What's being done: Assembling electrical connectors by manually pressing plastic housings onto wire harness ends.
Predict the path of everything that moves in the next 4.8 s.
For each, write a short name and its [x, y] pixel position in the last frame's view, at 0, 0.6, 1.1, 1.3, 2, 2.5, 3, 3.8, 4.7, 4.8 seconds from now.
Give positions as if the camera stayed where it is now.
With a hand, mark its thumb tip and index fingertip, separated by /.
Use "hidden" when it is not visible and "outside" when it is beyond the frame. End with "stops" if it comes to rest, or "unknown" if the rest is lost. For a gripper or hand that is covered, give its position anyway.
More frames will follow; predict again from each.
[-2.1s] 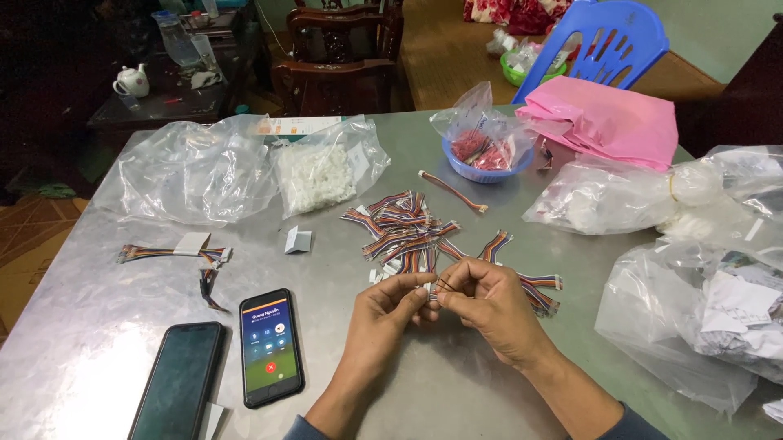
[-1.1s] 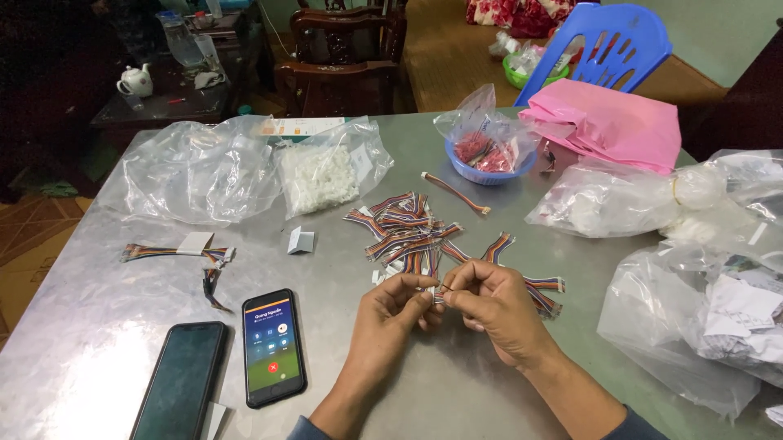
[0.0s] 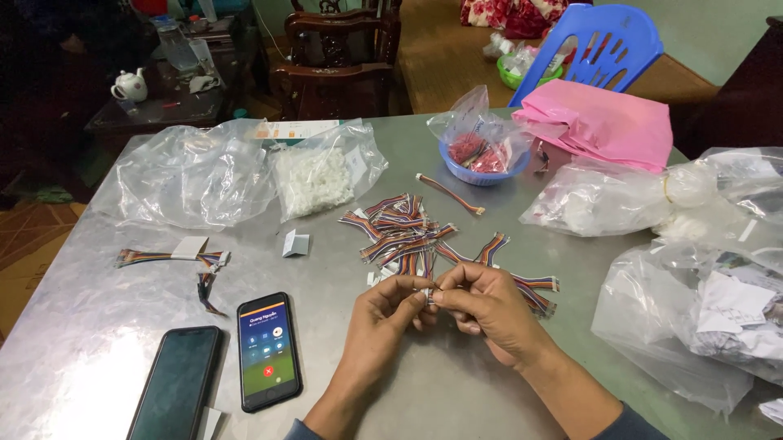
multicolored wire harness with white connector: [442, 298] [447, 292] [437, 296] [434, 297] [430, 299] [492, 285] [540, 295] stops
multicolored ribbon wire harness: [426, 263] [426, 263] [426, 263] [426, 263] [426, 263] [426, 263] [426, 263] [439, 287] [447, 273] [447, 273]
left hand: [425, 296]/[434, 291] [423, 294]/[432, 287] [422, 295]/[432, 289] [423, 294]/[432, 288] [424, 293]/[433, 289] [384, 298]/[395, 276] [413, 309]/[410, 308] [407, 309]/[406, 271] [428, 294]/[430, 296] [424, 295]/[426, 305]
right hand: [434, 296]/[446, 299] [436, 291]/[443, 292] [441, 297]/[449, 303] [441, 299]/[448, 304] [429, 294]/[437, 300] [485, 268]/[490, 268] [428, 311]/[442, 309] [458, 314]/[453, 294] [435, 288]/[431, 291] [435, 288]/[433, 289]

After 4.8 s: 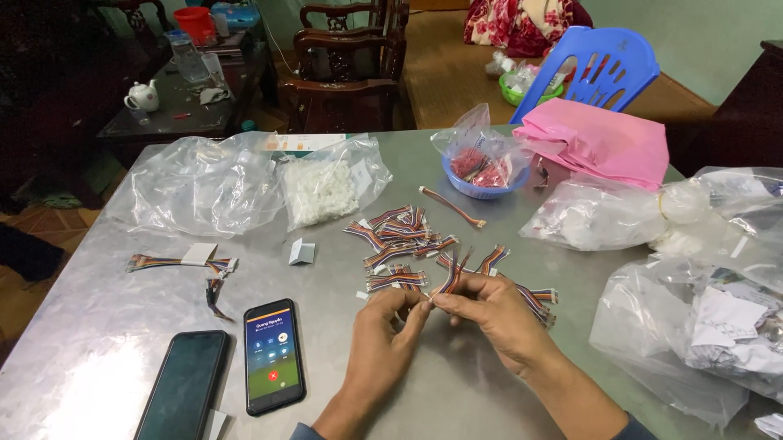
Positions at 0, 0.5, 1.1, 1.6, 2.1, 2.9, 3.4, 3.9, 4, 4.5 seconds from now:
multicolored ribbon wire harness: [449, 282] [446, 285] [447, 303] [447, 295] [456, 293] [457, 301] [446, 290] [474, 285] [478, 286] [466, 294]
left hand: [426, 305]/[428, 316] [431, 314]/[429, 331] [447, 319]/[450, 332] [444, 313]/[438, 334] [444, 317]/[444, 333] [452, 321]/[450, 336] [434, 305]/[435, 316] [406, 309]/[413, 297] [411, 322]/[412, 298] [418, 320]/[409, 314]
right hand: [436, 299]/[434, 300] [435, 289]/[445, 305] [442, 285]/[460, 310] [434, 305]/[435, 308] [448, 278]/[456, 298] [463, 268]/[463, 284] [437, 295]/[450, 312] [456, 277]/[454, 275] [459, 278]/[464, 285] [444, 297]/[450, 299]

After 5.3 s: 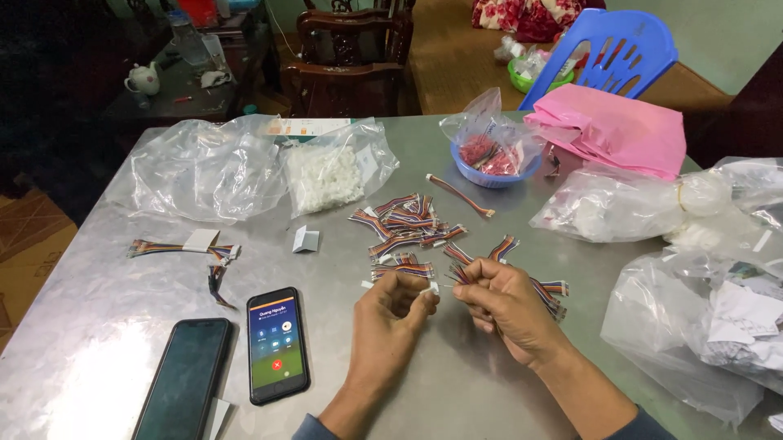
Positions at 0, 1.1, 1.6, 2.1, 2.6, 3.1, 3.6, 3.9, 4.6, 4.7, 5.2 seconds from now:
right hand: [454, 290]/[469, 294] [447, 301]/[451, 302] [439, 302]/[444, 306] [449, 294]/[454, 295] [450, 301]/[461, 301] [443, 301]/[448, 300] [445, 297]/[450, 297] [446, 297]/[452, 296] [451, 297]/[458, 297] stops

